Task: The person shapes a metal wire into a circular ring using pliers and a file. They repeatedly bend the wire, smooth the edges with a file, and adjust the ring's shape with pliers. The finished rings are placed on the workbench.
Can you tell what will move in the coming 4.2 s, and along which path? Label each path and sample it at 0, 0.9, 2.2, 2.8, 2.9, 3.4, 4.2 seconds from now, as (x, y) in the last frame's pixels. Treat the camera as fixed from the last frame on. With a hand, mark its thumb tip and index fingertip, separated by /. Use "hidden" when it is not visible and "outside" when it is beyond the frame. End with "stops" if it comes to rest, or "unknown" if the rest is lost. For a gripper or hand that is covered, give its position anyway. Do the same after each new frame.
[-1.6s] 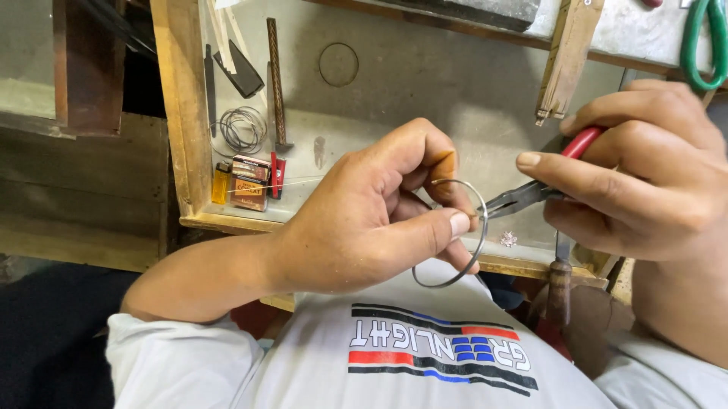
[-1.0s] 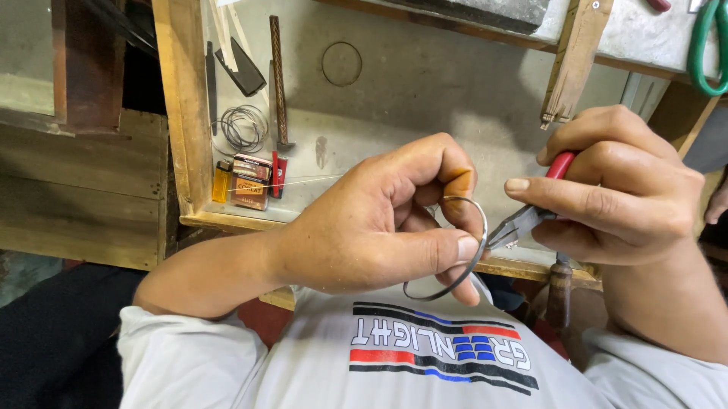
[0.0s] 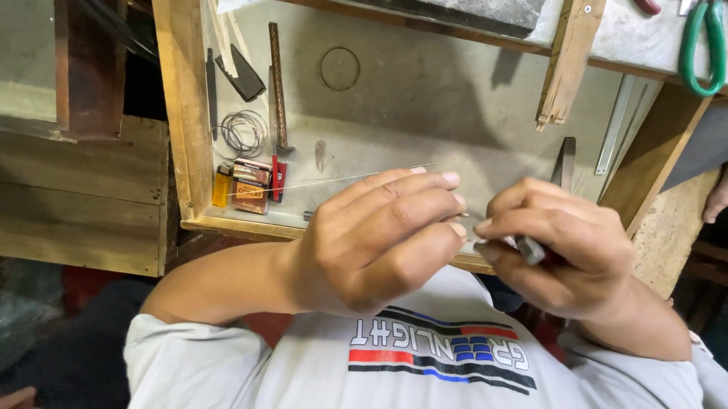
red-handled pliers: (532, 250) (519, 239) (513, 240) (510, 243) (510, 243) (530, 233) (536, 220)
metal wire ring: hidden (458, 213) (462, 215) (458, 213) (459, 213) (452, 223) (441, 240)
left hand: (446, 244)/(449, 235) (455, 230)/(461, 217) (440, 228)/(447, 230) (440, 244)/(426, 254) (438, 246)/(427, 253) (443, 239)/(439, 236) (462, 228)/(451, 204)
right hand: (480, 246)/(483, 226) (530, 251)/(492, 208) (529, 246)/(500, 208) (525, 251)/(497, 214) (525, 251)/(498, 214) (547, 228)/(516, 198) (504, 213)/(499, 192)

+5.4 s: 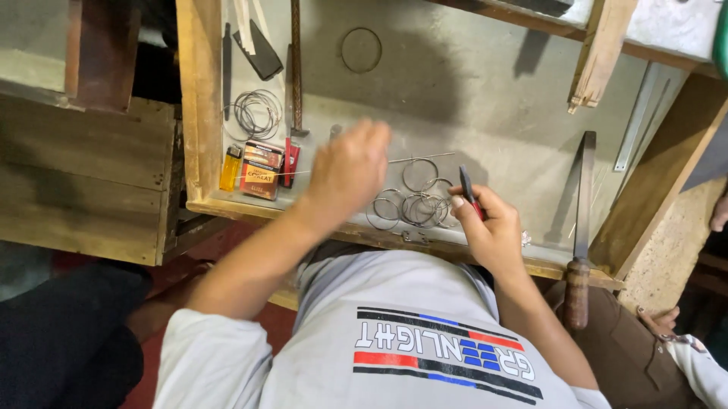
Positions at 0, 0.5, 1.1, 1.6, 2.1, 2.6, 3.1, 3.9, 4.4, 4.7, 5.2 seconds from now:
left hand: (376, 144)/(382, 141) (342, 68)/(356, 43) (400, 105)/(396, 106) (404, 100)/(397, 101) (389, 101)/(392, 88) (389, 93)/(398, 80) (424, 90)/(428, 87) (502, 169)/(514, 171) (457, 97)/(512, 113) (440, 66)/(487, 67) (407, 105)/(405, 98)
right hand: (459, 200)/(453, 191) (463, 207)/(455, 200) (468, 202)/(461, 198) (467, 201)/(459, 196) (467, 200)/(459, 196) (467, 200)/(459, 195) (467, 201)/(459, 195) (466, 202)/(458, 203) (469, 201)/(464, 208) (468, 198)/(461, 193) (468, 198)/(462, 190)

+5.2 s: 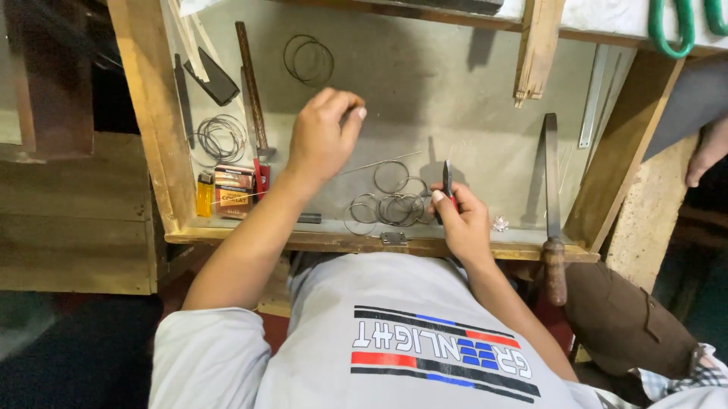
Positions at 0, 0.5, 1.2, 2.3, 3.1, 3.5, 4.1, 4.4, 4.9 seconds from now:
left hand: (364, 113)/(362, 105) (384, 108)/(383, 100) outside outside outside outside outside/(439, 8) outside outside

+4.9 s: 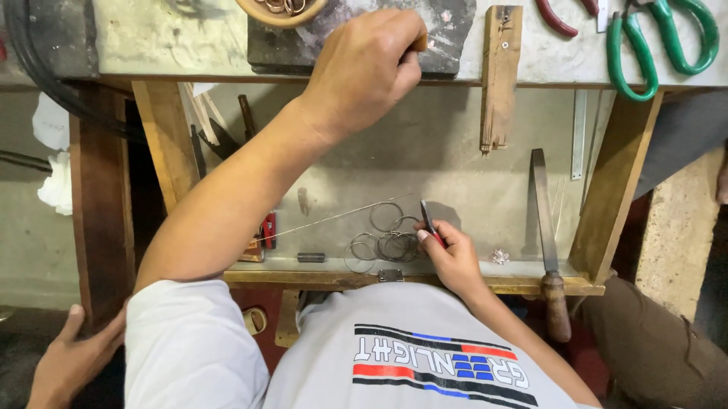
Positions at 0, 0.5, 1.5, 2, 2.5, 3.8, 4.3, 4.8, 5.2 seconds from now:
red-handled pliers: (430, 225) (431, 226) (429, 225) (428, 227) (458, 229) (526, 93) stops
green-handled shears: (654, 34) (654, 34) (654, 34) (654, 34) (654, 34) (659, 43) (647, 68) (625, 119) (462, 253)
left hand: (404, 54)/(406, 52) (414, 51)/(434, 53) (397, 24)/(410, 22) (383, 61)/(384, 78) (387, 67)/(388, 84) (398, 208)/(406, 202) (386, 212)/(393, 206) (382, 215)/(385, 205) (392, 222)/(393, 213)
right hand: (424, 233)/(416, 230) (424, 234)/(416, 231) (424, 234)/(418, 231) (423, 235)/(417, 231) (448, 236)/(450, 209) (682, 71)/(670, 52) unknown

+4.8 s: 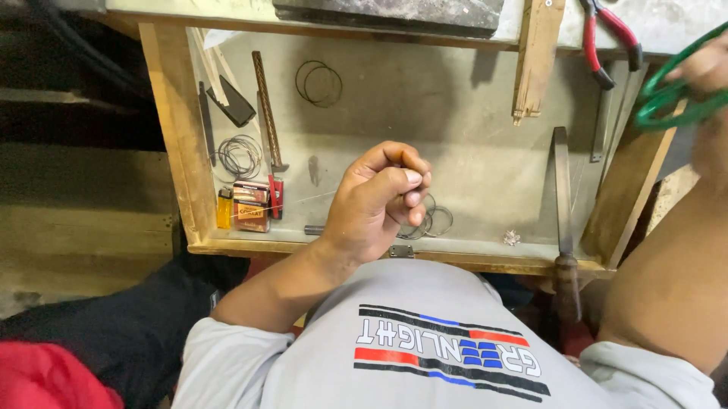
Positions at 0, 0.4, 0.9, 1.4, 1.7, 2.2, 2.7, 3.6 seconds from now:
green-handled shears: (680, 85) (500, 218) (484, 247) (483, 256) (485, 257) (482, 255) (478, 252) (480, 260)
tiny metal piece: hidden hidden (451, 202) (462, 211) (461, 215) (460, 219) hidden hidden
left hand: (416, 177)/(420, 167) (427, 185)/(430, 175) (442, 201)/(444, 190) (454, 213)/(451, 200) (455, 218)/(453, 203) (453, 219)/(453, 211) (459, 221)/(459, 217) (463, 225)/(462, 217)
right hand: (655, 78)/(649, 70) (466, 242)/(465, 204) (450, 268)/(443, 248) (452, 277)/(451, 257) (449, 273)/(456, 258) (447, 272)/(460, 261) (443, 271)/(459, 253) (449, 289)/(454, 268)

